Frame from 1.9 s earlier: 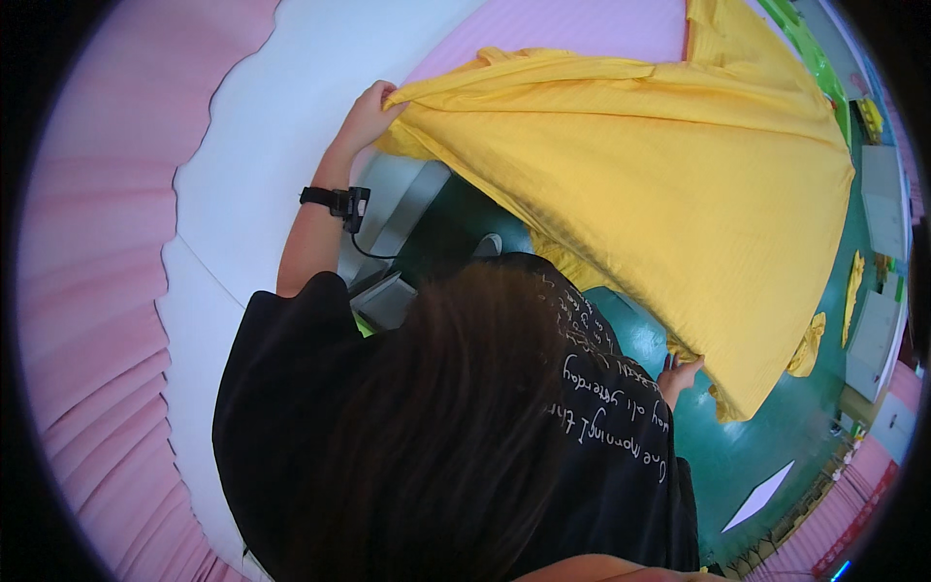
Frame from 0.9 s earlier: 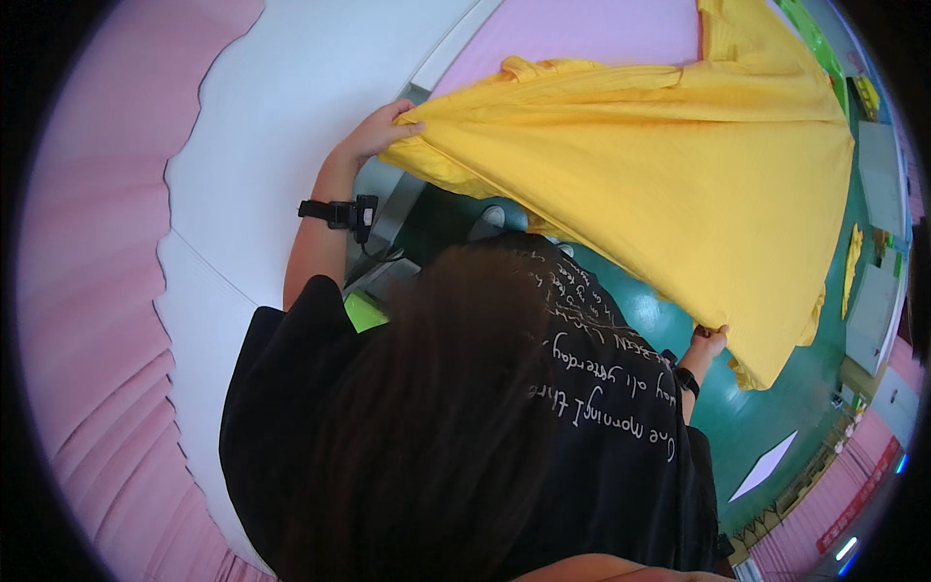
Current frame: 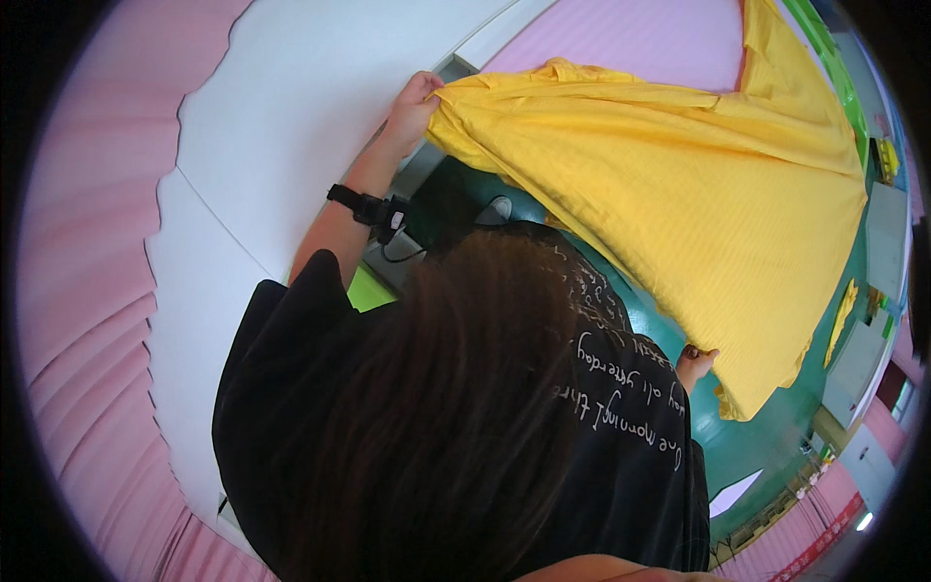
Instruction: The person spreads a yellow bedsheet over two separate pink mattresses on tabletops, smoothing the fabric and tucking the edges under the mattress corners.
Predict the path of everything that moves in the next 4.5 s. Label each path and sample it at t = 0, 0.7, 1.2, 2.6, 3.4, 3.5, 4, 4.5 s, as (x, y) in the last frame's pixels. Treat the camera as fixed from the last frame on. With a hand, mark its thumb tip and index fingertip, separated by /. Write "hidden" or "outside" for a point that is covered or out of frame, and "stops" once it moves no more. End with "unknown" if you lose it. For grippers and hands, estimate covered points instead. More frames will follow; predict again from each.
yellow ruffled bedsheet: (727, 189) (723, 201) (719, 201) (699, 194) (705, 187) (707, 190) (709, 189) (716, 198)
pink mattress: (655, 44) (649, 49) (653, 54) (627, 39) stops
left hand: (440, 97)/(443, 85) (443, 96)/(451, 83) (451, 98)/(460, 91) (442, 126)/(446, 113) (434, 79)/(443, 65) (440, 78)/(447, 62) (441, 72)/(453, 58) (443, 89)/(449, 74)
right hand: (718, 350)/(710, 338) (710, 351)/(706, 343) (710, 355)/(707, 347) (741, 258)/(755, 261) (442, 96)/(455, 76) (443, 93)/(452, 78) (457, 103)/(468, 92) (522, 132)/(519, 90)

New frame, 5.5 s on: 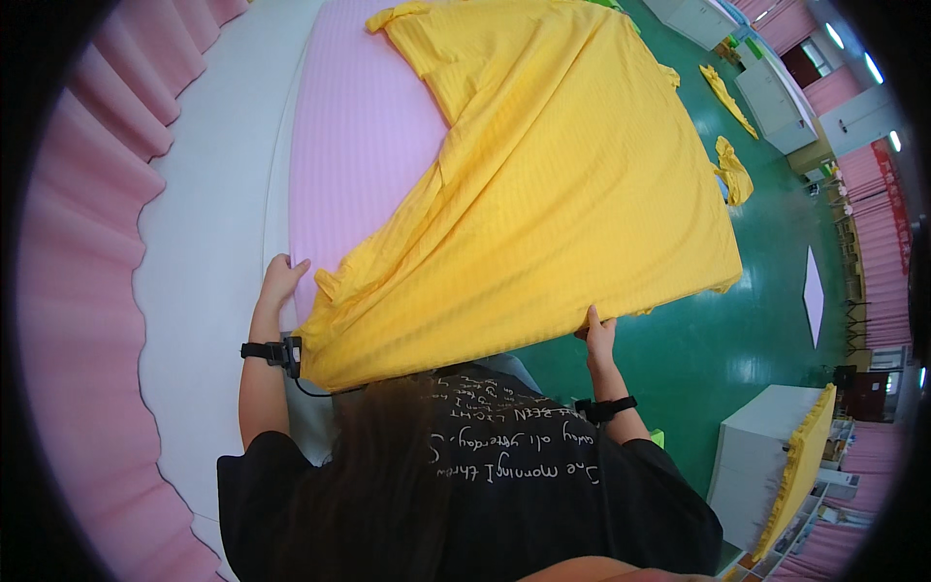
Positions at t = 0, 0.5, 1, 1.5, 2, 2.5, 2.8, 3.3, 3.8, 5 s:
yellow ruffled bedsheet: (560, 175) (528, 145) (488, 110) (501, 123) (540, 104) (537, 81) (523, 82) (461, 90) (384, 145) (349, 129)
pink mattress: (371, 160) (354, 163) (328, 173) (350, 185) (425, 186) (425, 183) (425, 183) (415, 200) (368, 274) hidden
left hand: (308, 262)/(295, 264) (319, 274)/(313, 272) (340, 292)/(336, 296) (386, 288)/(385, 296) (420, 247)/(425, 251) (330, 166)/(315, 157) (327, 133)/(304, 128) (257, 144)/(259, 137) (208, 221)/(218, 219) (202, 215)/(209, 206)
right hand: (594, 306)/(596, 309) (602, 253)/(609, 253) (581, 196)/(591, 198) (499, 312)/(496, 318) (606, 286)/(605, 289) (619, 323)/(604, 318) (571, 298)/(553, 295) (584, 288)/(575, 282) (603, 265)/(599, 262) (544, 255)/(539, 244)

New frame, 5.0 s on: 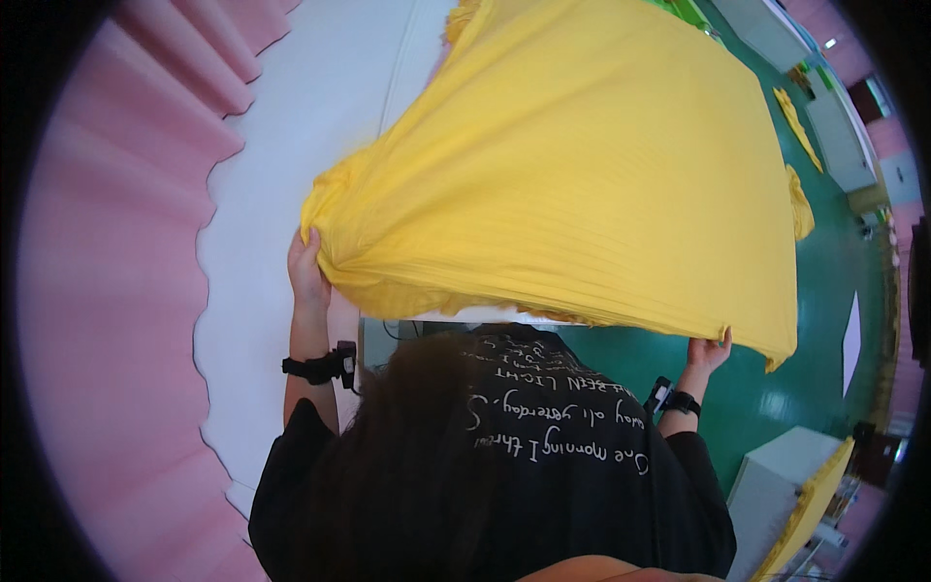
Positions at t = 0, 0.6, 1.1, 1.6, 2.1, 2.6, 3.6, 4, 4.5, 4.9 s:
yellow ruffled bedsheet: (582, 145) (633, 177) (612, 188) (587, 178) (586, 177) (577, 191) (600, 182) (592, 186) (593, 172) (608, 180)
left hand: (312, 230)/(320, 214) (344, 232)/(355, 228) (346, 251)/(340, 238) (362, 246)/(353, 226) (341, 240)/(342, 231) (324, 224)/(330, 209) (430, 147)/(438, 163) (387, 146)/(396, 144) (386, 154)/(393, 150) (365, 143)/(359, 138)
right hand: (729, 328)/(723, 313) (716, 352)/(714, 337) (696, 360)/(694, 353) (710, 338)/(700, 330) (712, 335)/(705, 327) (706, 340)/(702, 329) (713, 362)/(705, 361) stops

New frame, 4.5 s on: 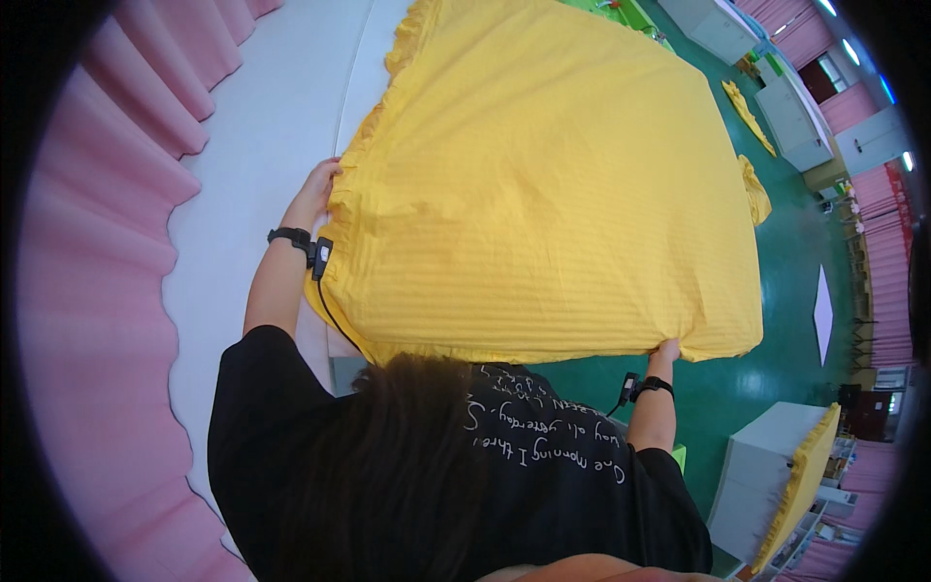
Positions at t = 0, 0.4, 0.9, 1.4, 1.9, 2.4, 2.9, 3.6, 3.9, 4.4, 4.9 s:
yellow ruffled bedsheet: (538, 167) (554, 174) (582, 175) (556, 160) (528, 153) (506, 166) (541, 168) (548, 165) (549, 181) (556, 176) (552, 189)
left hand: (345, 163)/(351, 159) (325, 154)/(320, 150) (333, 173)/(323, 157) (337, 242)/(314, 240) (325, 270)/(310, 272) (351, 324)/(335, 326) (488, 331)/(482, 336) (399, 195)/(403, 195) (360, 184)/(362, 181) (341, 187)/(319, 192) (344, 190)/(334, 196)
right hand: (679, 335)/(669, 339) (676, 335)/(668, 337) (673, 333)/(666, 339) (681, 334)/(681, 336) (683, 315)/(690, 315) (682, 263)/(685, 257) (604, 340)/(600, 339) (586, 355)/(585, 342) (656, 386)/(655, 378) (694, 378)/(682, 378) (686, 367)/(674, 363)

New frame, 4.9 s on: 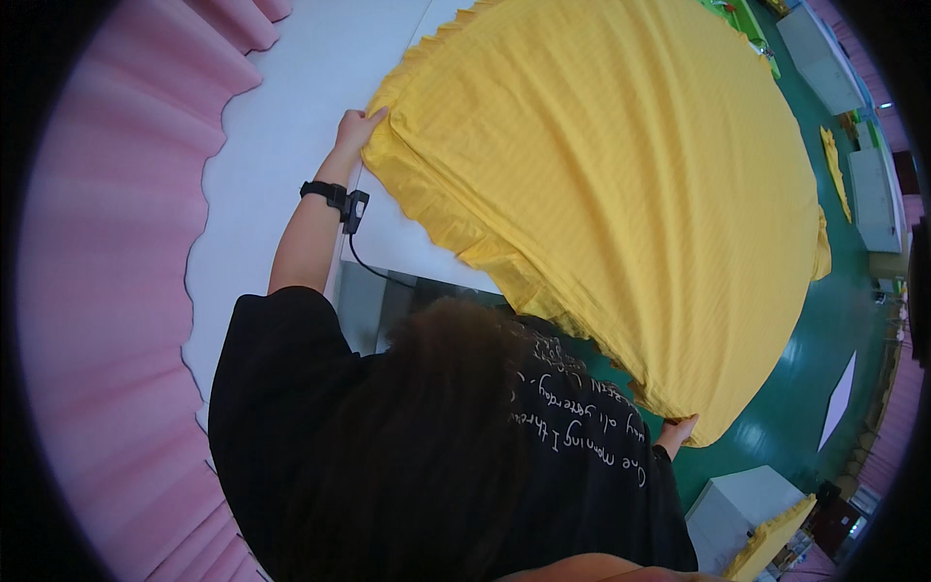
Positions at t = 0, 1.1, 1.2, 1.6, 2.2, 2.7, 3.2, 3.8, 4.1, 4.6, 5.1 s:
yellow ruffled bedsheet: (618, 167) (630, 159) (630, 161) (631, 162) (637, 174) (652, 189) (639, 141) (594, 112) (604, 117) (598, 115) (583, 127)
left hand: (381, 113)/(369, 117) (353, 125)/(356, 129) (362, 119)/(372, 120) (372, 106)/(392, 102) (367, 104)/(359, 100) (389, 114)/(364, 118) (334, 154)/(316, 173) (309, 197)/(298, 209) (315, 187)/(303, 200) (318, 182)/(306, 190) (292, 197)/(288, 200)
right hand: (698, 413)/(688, 403) (693, 408)/(687, 404) (695, 409)/(689, 403) (696, 409)/(689, 404) (691, 415)/(685, 410) (689, 408)/(691, 411) (724, 378)/(729, 393) (758, 308)/(766, 321) (754, 326)/(760, 335) (751, 322)/(757, 333) (751, 343)/(744, 336)

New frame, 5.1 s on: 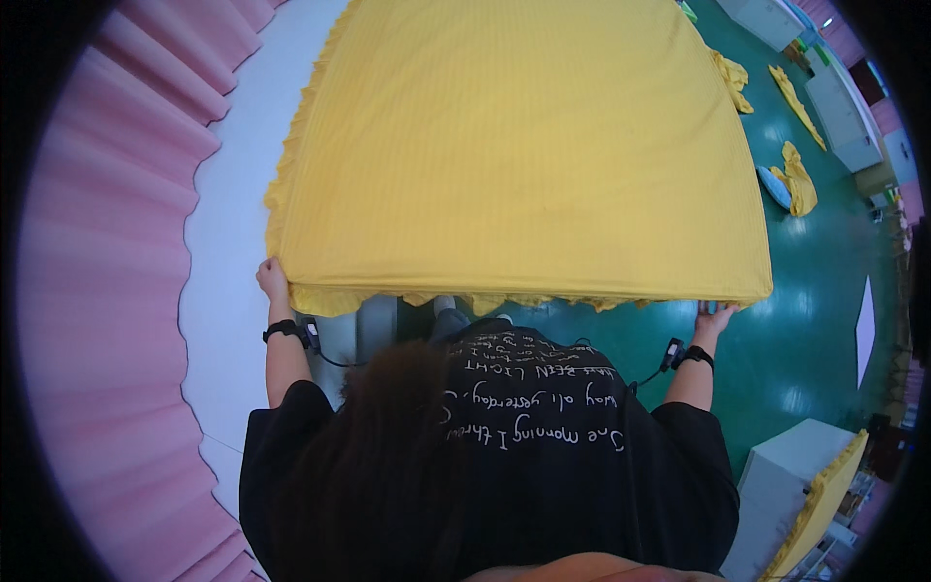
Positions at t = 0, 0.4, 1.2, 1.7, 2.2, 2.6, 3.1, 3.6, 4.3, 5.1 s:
yellow ruffled bedsheet: (516, 131) (532, 145) (599, 60) stops
left hand: (273, 253)/(272, 256) (286, 248)/(281, 241) (635, 196)/(642, 197) (738, 266)/(747, 264) (786, 262)/(787, 261) (782, 266)/(781, 265) (789, 233)/(786, 230) (797, 186)/(793, 184) (804, 130)/(801, 128) (780, 71)/(778, 71)
right hand: (736, 299)/(729, 294) (713, 293)/(699, 282) (698, 396)/(694, 398) (723, 421)/(722, 420) (758, 404)/(756, 404) (786, 387)/(785, 387) (819, 319)/(817, 319) (835, 246)/(833, 246) (839, 177)/(837, 177) (809, 105)/(808, 106)

